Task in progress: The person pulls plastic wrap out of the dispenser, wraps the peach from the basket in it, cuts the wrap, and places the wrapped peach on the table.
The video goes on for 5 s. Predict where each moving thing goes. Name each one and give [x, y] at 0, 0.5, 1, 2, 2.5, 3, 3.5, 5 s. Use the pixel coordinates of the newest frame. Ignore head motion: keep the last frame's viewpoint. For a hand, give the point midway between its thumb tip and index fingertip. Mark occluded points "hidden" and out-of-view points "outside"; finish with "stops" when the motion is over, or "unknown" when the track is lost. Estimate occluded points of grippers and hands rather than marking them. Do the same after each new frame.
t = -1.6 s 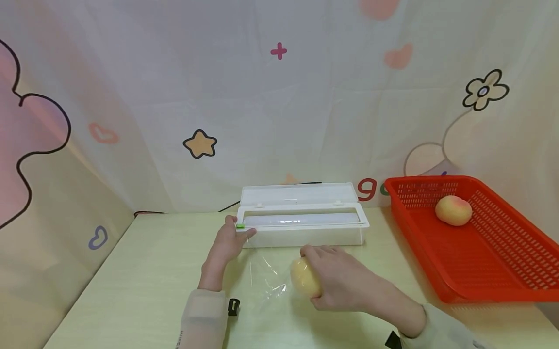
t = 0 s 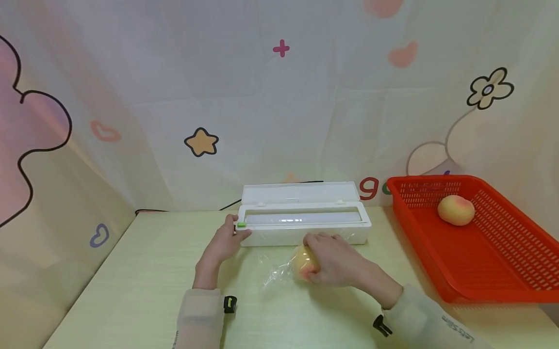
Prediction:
yellow-pink peach: [308, 263] [306, 256] [306, 252] [307, 245] [306, 237] [303, 229] [302, 222] [300, 203]
clear plastic wrap: [281, 264] [281, 258] [282, 254] [282, 245] [281, 236] [280, 229] [278, 222] [275, 204]
right hand: [305, 255] [302, 245] [305, 249] [308, 242] [304, 239] [301, 231] [300, 220] [297, 201]

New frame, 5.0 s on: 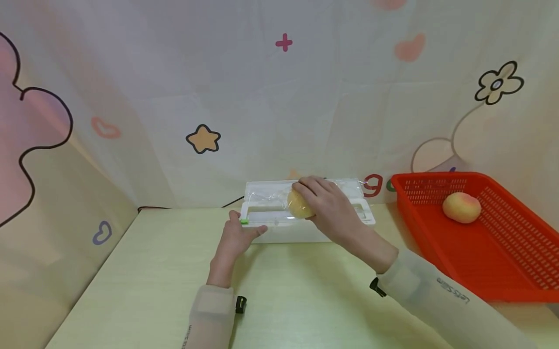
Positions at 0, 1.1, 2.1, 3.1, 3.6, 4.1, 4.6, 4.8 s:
yellow-pink peach: [303, 202] [307, 203] [308, 209] [314, 259] stops
clear plastic wrap: [278, 203] [279, 202] [278, 208] [281, 249] [285, 261] [286, 256] [286, 254] [290, 252]
left hand: [257, 219] [257, 219] [256, 218] [259, 210] [265, 261] [261, 265] [278, 242] [297, 252]
right hand: [301, 199] [303, 201] [304, 208] [309, 253] [311, 263] [309, 262] [309, 258] [309, 256]

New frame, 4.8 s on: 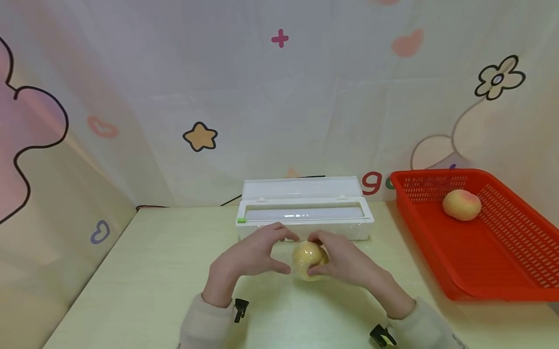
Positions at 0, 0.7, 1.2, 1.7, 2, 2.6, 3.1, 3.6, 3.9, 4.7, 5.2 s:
yellow-pink peach: [309, 261] [312, 256] [312, 252] [311, 249] [311, 244] [309, 238] [305, 232] [307, 228] [308, 225] [306, 213] [305, 205]
clear plastic wrap: [287, 250] [320, 245] [327, 246] [332, 246] [334, 242] [329, 228] [336, 227] [285, 230] [285, 226] [281, 214] [281, 210]
left hand: [294, 250] [308, 251] [309, 247] [309, 243] [308, 241] [306, 233] [303, 225] [247, 209] [247, 219] [256, 215] [256, 216]
right hand: [307, 254] [309, 241] [341, 238] [348, 241] [352, 232] [314, 241] [309, 238] [307, 228] [308, 223] [306, 211] [306, 204]

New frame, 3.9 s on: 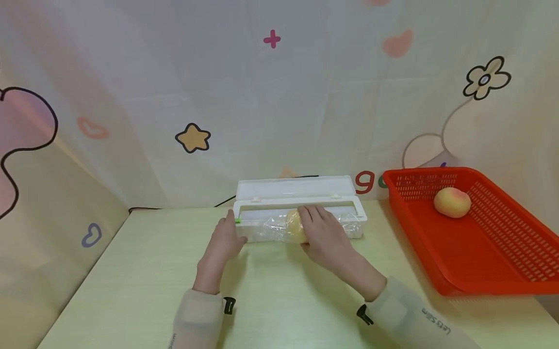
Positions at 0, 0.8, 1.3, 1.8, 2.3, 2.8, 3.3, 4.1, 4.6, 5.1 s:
yellow-pink peach: [302, 225] [300, 212] [299, 205] [293, 198] [300, 217] [302, 250] [301, 253] [300, 255] stops
clear plastic wrap: [279, 226] [276, 214] [275, 210] [270, 206] [274, 223] [279, 249] [278, 253] [276, 258] stops
right hand: [302, 223] [300, 211] [300, 203] [295, 197] [300, 217] [301, 251] [299, 253] [290, 247] [266, 228] [249, 223]

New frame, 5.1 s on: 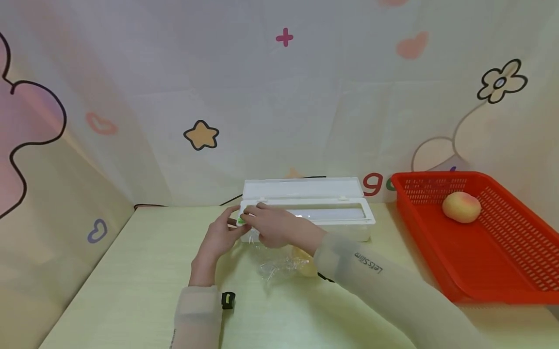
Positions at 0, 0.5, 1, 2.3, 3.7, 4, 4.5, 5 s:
right hand: [255, 222] [252, 223] [254, 223] [284, 224] [312, 226] [321, 224] [332, 223] [340, 223]

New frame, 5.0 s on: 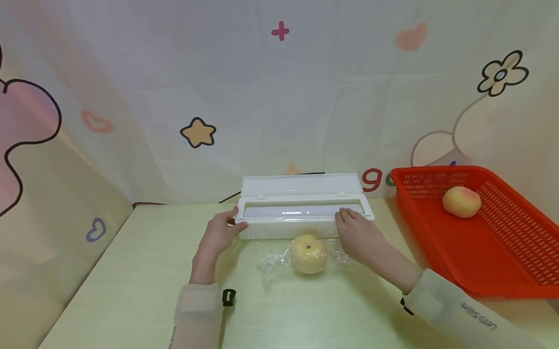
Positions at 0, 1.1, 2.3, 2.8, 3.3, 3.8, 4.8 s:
clear plastic wrap: [283, 258] [283, 258] [285, 244] [285, 244] [285, 245] [293, 247] [298, 240]
left hand: [246, 213] [246, 212] [273, 214] [278, 216] [282, 221] [293, 244] [295, 244]
right hand: [339, 220] [336, 229] [312, 239] [307, 245] [307, 248] [309, 248] [308, 242]

